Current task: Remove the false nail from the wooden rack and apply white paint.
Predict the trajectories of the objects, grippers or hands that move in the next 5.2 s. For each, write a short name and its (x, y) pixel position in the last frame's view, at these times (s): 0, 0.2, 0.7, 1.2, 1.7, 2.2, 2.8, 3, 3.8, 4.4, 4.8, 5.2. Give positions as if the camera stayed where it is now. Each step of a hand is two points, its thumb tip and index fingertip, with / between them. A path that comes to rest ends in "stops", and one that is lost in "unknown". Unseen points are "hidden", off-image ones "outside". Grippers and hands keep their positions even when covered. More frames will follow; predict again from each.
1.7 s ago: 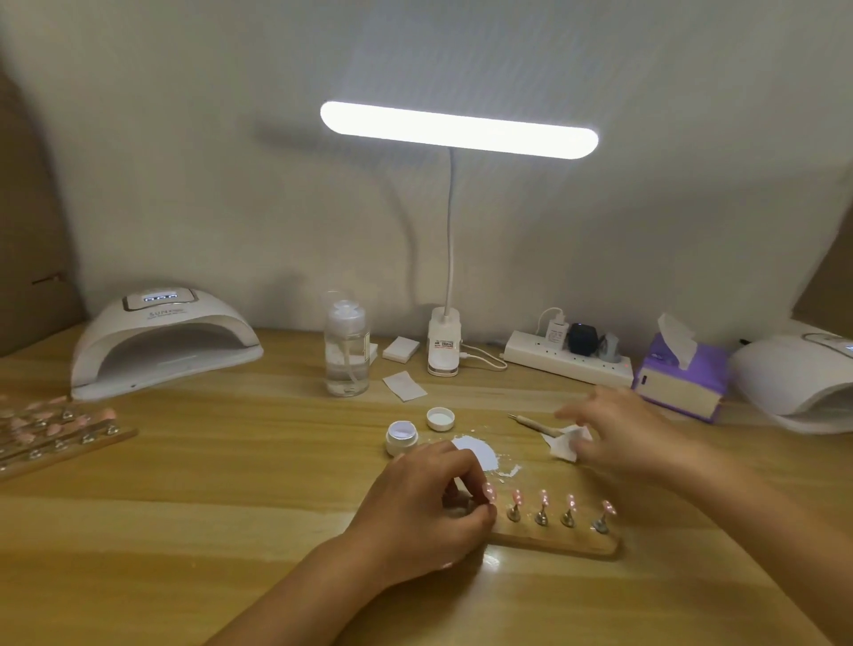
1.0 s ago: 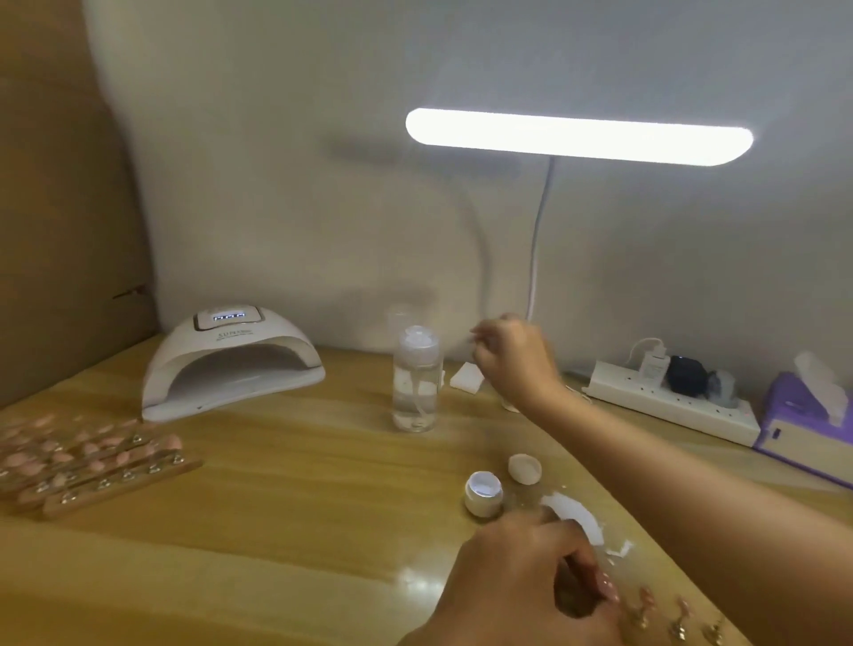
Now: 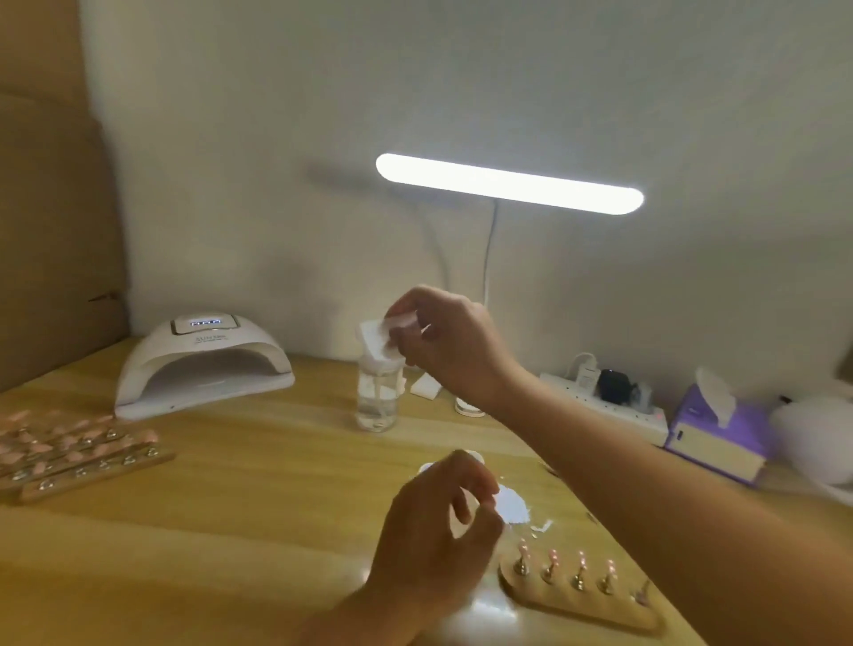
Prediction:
pink false nail on metal stand: (524, 553) (524, 553) (524, 553) (524, 553) (524, 553) (524, 553) (531, 556) (531, 537) (545, 532) (546, 535) (546, 534) (544, 526)
white square wipe: (384, 334) (389, 419) (418, 450) (433, 475) (485, 507) (615, 499) (640, 532) (634, 543) (615, 566) stops
left hand: (495, 516)/(499, 505) (390, 403)/(447, 443) (411, 421)/(430, 429) (421, 428)/(452, 438) (475, 454)/(508, 495) (504, 495)/(523, 492) (533, 563)/(529, 564) (540, 538)/(536, 550) (546, 537)/(553, 514) (543, 538)/(556, 526) (545, 536)/(557, 527) (545, 531)/(551, 511)
right hand: (403, 329)/(389, 331) (423, 404)/(399, 406) (416, 413)/(423, 394) (434, 447)/(445, 431) (488, 492)/(491, 484) (575, 482)/(584, 479) (583, 513)/(582, 507) (573, 526)/(575, 523) (551, 537)/(555, 537) stops

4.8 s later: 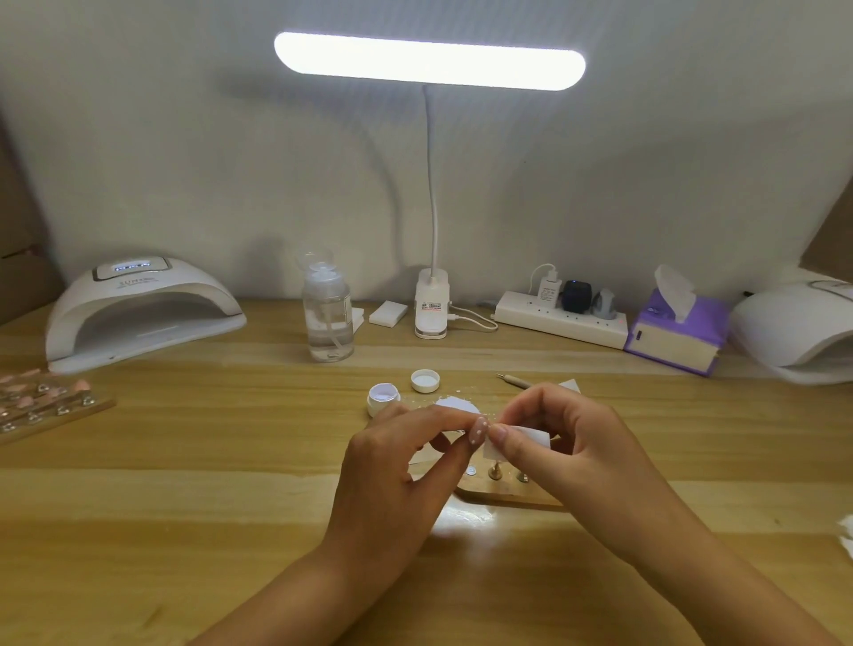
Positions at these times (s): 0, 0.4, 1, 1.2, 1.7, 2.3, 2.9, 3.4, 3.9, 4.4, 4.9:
wooden nail rack: (510, 489) (510, 489) (510, 489) (510, 489) (510, 489) (510, 489) (510, 489) (510, 489) (510, 489) (510, 489) (540, 493)
pink false nail on metal stand: (477, 429) (473, 421) (476, 425) (477, 425) (477, 427) (474, 424) (476, 427) (476, 426) (466, 431) (476, 454) (472, 453)
white square wipe: (518, 442) (513, 445) (510, 449) (509, 449) (510, 450) (523, 437) (514, 443) (531, 435) (677, 376) (629, 382) (607, 399)
left hand: (477, 431)/(491, 422) (475, 425)/(483, 407) (470, 432)/(486, 418) (469, 433)/(485, 419) (471, 431)/(487, 420) (478, 427)/(485, 420) (478, 430)/(488, 419) (480, 431)/(487, 422) (469, 439)/(474, 434) (489, 453)/(483, 438) (495, 492)/(479, 441)
right hand: (485, 430)/(492, 432) (484, 433)/(485, 435) (477, 435)/(480, 441) (478, 437)/(481, 443) (480, 439)/(484, 443) (492, 428)/(498, 430) (482, 433)/(487, 433) (500, 425)/(505, 423) (663, 349)/(662, 351) (617, 372)/(623, 371) (597, 393)/(594, 385)

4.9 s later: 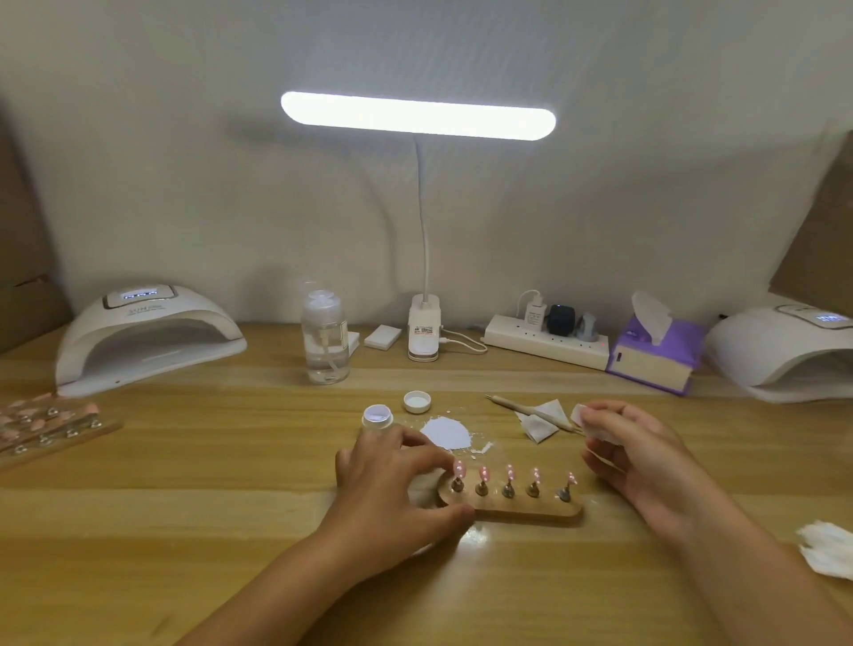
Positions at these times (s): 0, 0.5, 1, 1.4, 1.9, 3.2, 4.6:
wooden nail rack: (510, 501) (517, 489) (505, 479) (496, 480) (475, 475) (512, 456) (684, 414)
pink false nail on metal stand: (458, 470) (461, 476) (451, 468) (448, 472) (436, 470) (465, 458) (650, 424)
white square wipe: (584, 418) (605, 405) (596, 422) (598, 413) (537, 385) (524, 383) (524, 383)
left hand: (481, 507)/(466, 459) (477, 511)/(466, 462) (466, 501)/(461, 456) (466, 510)/(467, 462) (454, 507)/(452, 465) (489, 497)/(487, 455) (690, 440)/(645, 416)
right hand: (576, 412)/(573, 405) (594, 393)/(590, 391) (578, 404)/(577, 409) (586, 413)/(573, 403) (538, 374)/(537, 373) (541, 508)/(563, 430) (659, 449)/(656, 444)

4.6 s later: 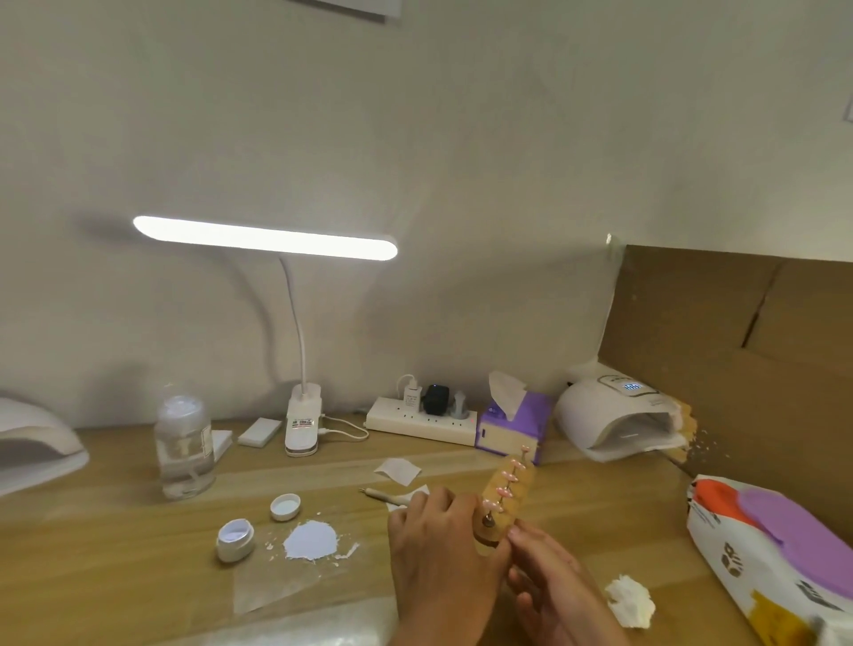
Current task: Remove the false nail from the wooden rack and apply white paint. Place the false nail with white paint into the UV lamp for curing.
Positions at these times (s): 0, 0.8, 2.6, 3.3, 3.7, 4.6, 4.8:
wooden nail rack: (504, 499) (541, 494) hidden hidden (633, 431) stops
pink false nail on metal stand: (488, 507) (531, 500) hidden hidden hidden hidden hidden
left hand: (513, 521)/(484, 500) (497, 537)/(484, 511) (499, 534)/(492, 548) (494, 541)/(487, 553) (502, 534)/(483, 555) (466, 536)/(448, 556) (437, 524)/(421, 562)
right hand: (496, 530)/(495, 525) (536, 517)/(539, 511) unknown

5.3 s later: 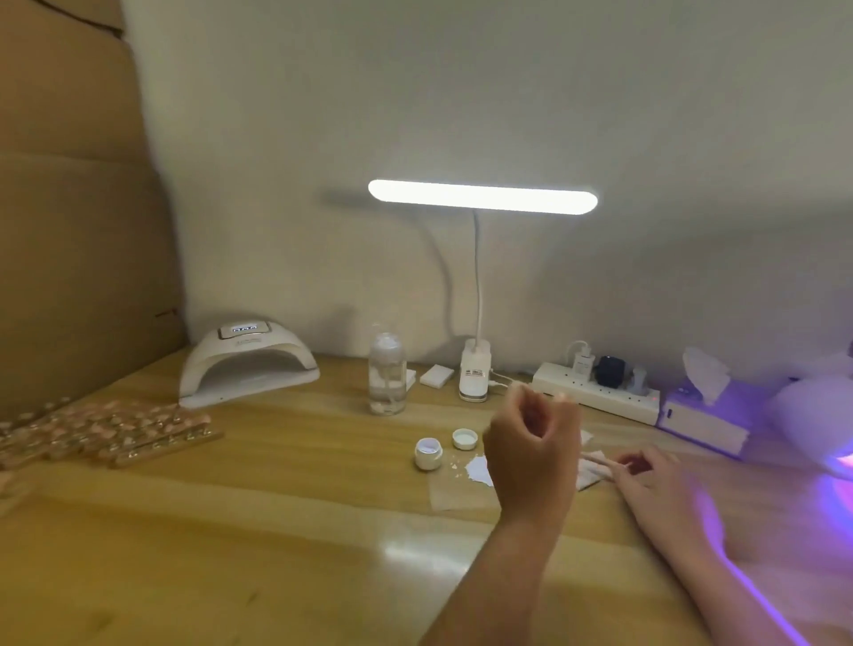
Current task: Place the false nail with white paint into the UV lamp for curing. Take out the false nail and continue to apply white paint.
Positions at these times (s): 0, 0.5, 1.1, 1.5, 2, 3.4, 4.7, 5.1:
wooden dotting tool: (598, 459) hidden hidden hidden (628, 428) (552, 441) (593, 418) (626, 577)
wooden nail rack: (167, 444) (167, 444) (231, 466) (283, 484) (363, 512) (512, 544) stops
pink false nail on metal stand: hidden hidden hidden hidden (329, 484) (482, 522) (482, 521) (463, 484)

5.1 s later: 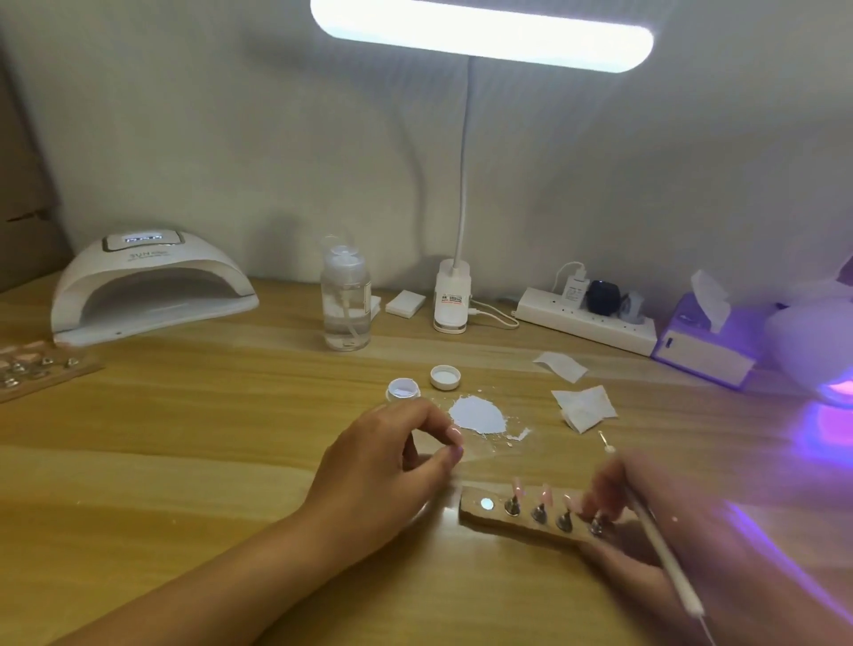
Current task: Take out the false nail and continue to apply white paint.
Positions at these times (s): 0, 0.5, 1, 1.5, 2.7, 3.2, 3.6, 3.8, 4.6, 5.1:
wooden dotting tool: (658, 539) (705, 453) (607, 378) (552, 404) (544, 409) (539, 412) (540, 411) (541, 410) (570, 396) (558, 409)
wooden nail rack: (537, 522) (614, 424) (618, 427) (624, 431) stops
pink false nail on metal stand: (454, 437) (461, 455) (460, 461) (458, 452) (452, 442) (452, 439) (452, 441) (453, 441) (453, 436) (460, 440)
left hand: (458, 451)/(457, 450) (460, 467)/(459, 469) (464, 475)/(461, 469) (463, 461)/(461, 458) (457, 448)/(452, 445) (457, 447)/(457, 445) (458, 444)/(460, 443) (456, 448)/(460, 446) (451, 446)/(456, 443) (456, 446)/(462, 448)
right hand: (576, 559)/(591, 501) (636, 462)/(677, 431) (580, 334)/(554, 351) (508, 401)/(523, 415) (502, 398)/(520, 415) (493, 399)/(514, 416) (491, 396)/(512, 415) (494, 395)/(514, 414) (523, 364)/(536, 382) (505, 374)/(512, 395)

